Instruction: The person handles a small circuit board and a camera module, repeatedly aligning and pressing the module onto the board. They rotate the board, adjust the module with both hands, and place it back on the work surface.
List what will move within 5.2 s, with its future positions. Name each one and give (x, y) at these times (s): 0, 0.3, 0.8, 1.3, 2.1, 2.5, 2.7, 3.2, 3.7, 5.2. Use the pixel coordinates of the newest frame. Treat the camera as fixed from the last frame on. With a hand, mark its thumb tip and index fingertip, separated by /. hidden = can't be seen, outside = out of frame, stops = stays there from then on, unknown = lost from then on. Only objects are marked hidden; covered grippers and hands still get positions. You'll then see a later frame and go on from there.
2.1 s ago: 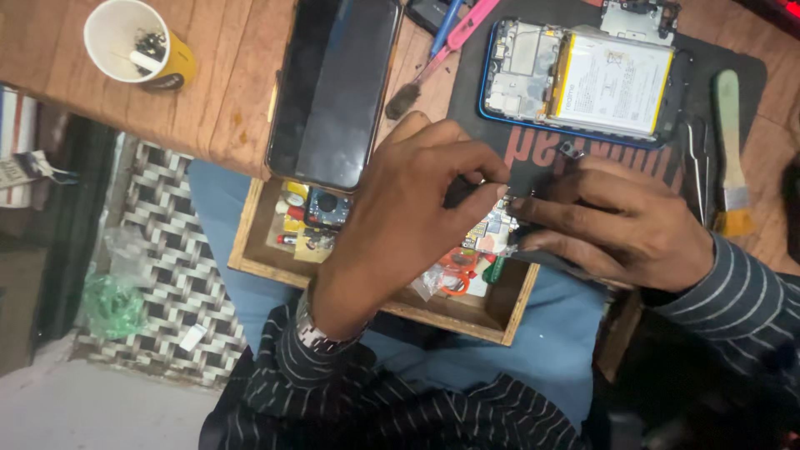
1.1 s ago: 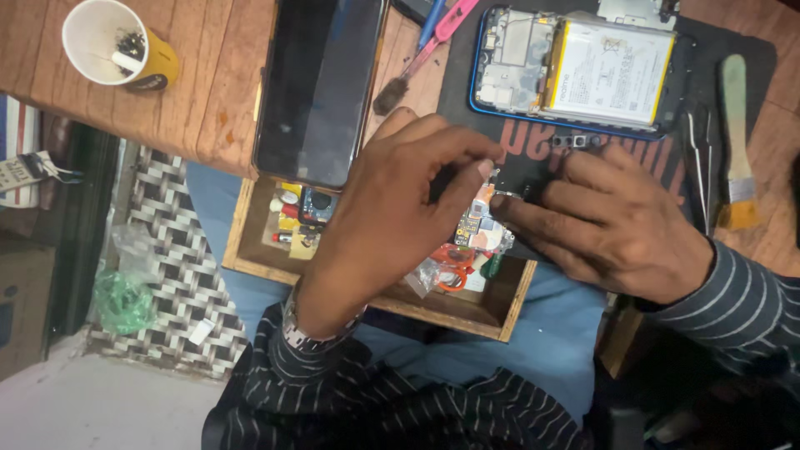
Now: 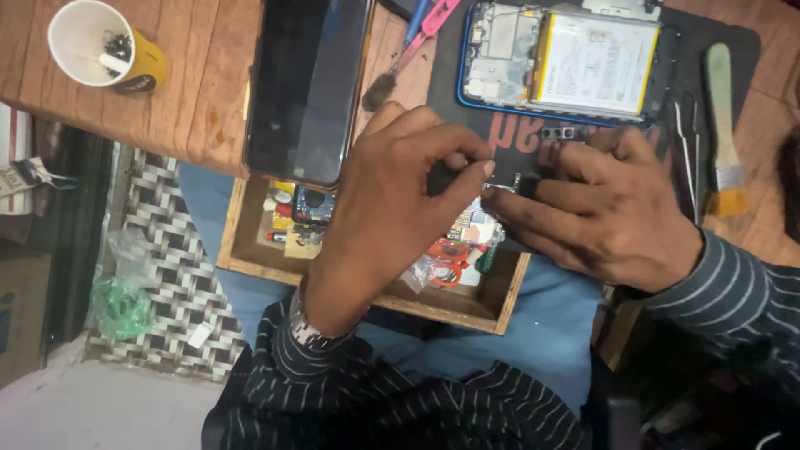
left hand: (484, 163)/(483, 153) (487, 162)/(481, 155) (463, 135)/(475, 115) (471, 156)/(475, 99) (474, 172)/(478, 124) (479, 164)/(479, 125) (478, 156)/(478, 124) (493, 143)/(503, 116) (502, 125)/(534, 92) (538, 137)/(539, 104)
right hand: (517, 233)/(500, 197) (518, 226)/(497, 196) (522, 209)/(501, 177) (523, 192)/(511, 158) (677, 147)/(675, 130) (588, 130)/(596, 112) (583, 140)/(595, 105) (587, 134)/(590, 116) (580, 129)/(582, 117) (564, 131)/(561, 123)

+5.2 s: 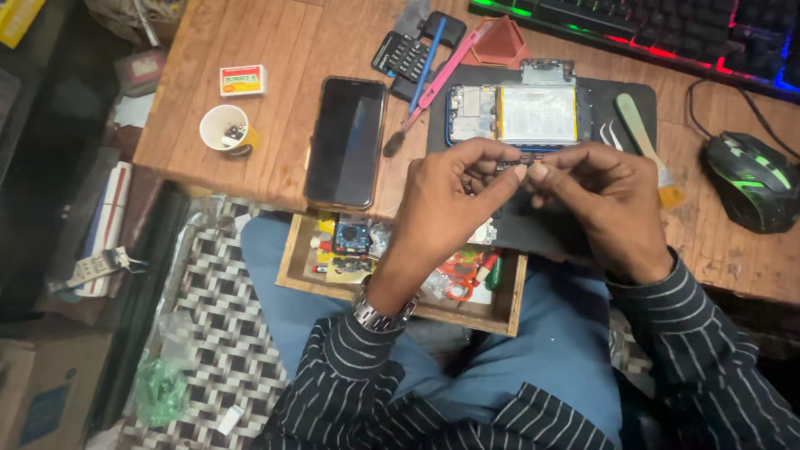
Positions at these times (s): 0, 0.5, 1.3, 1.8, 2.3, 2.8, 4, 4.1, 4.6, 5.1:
black multi-lens camera module: (516, 162) (519, 171) (519, 169) (516, 166) (512, 169) (503, 167) (476, 175) (467, 169) stops
left hand: (518, 175)/(516, 154) (520, 183)/(516, 166) (520, 181)/(517, 163) (515, 177)/(516, 157) (504, 181)/(508, 160) (485, 166)/(493, 155) (462, 175)/(464, 161) (455, 168)/(454, 154) stops
right hand: (540, 172)/(537, 167) (543, 180)/(543, 166) (542, 178)/(541, 161) (542, 177)/(535, 157) (547, 170)/(535, 159) (535, 171)/(528, 158) (516, 181)/(517, 162) (512, 186)/(512, 164) (491, 205)/(496, 191) (529, 189)/(524, 177)

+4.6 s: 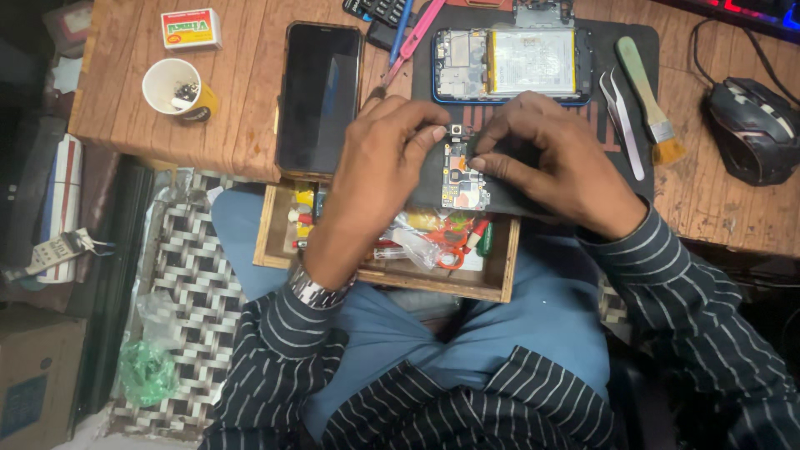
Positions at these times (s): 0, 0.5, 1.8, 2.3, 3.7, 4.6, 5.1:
small circuit board: (465, 176) (465, 176) (482, 177) stops
left hand: (441, 128)/(443, 114) (438, 128)/(442, 108) (479, 200)/(488, 170) (476, 201)/(498, 170) (473, 209)/(494, 170) stops
right hand: (481, 167)/(485, 151) (520, 147)/(515, 135) (519, 169)/(515, 144) (520, 166)/(510, 141) (533, 167)/(533, 151) (528, 161)/(527, 145) (526, 161)/(526, 144)

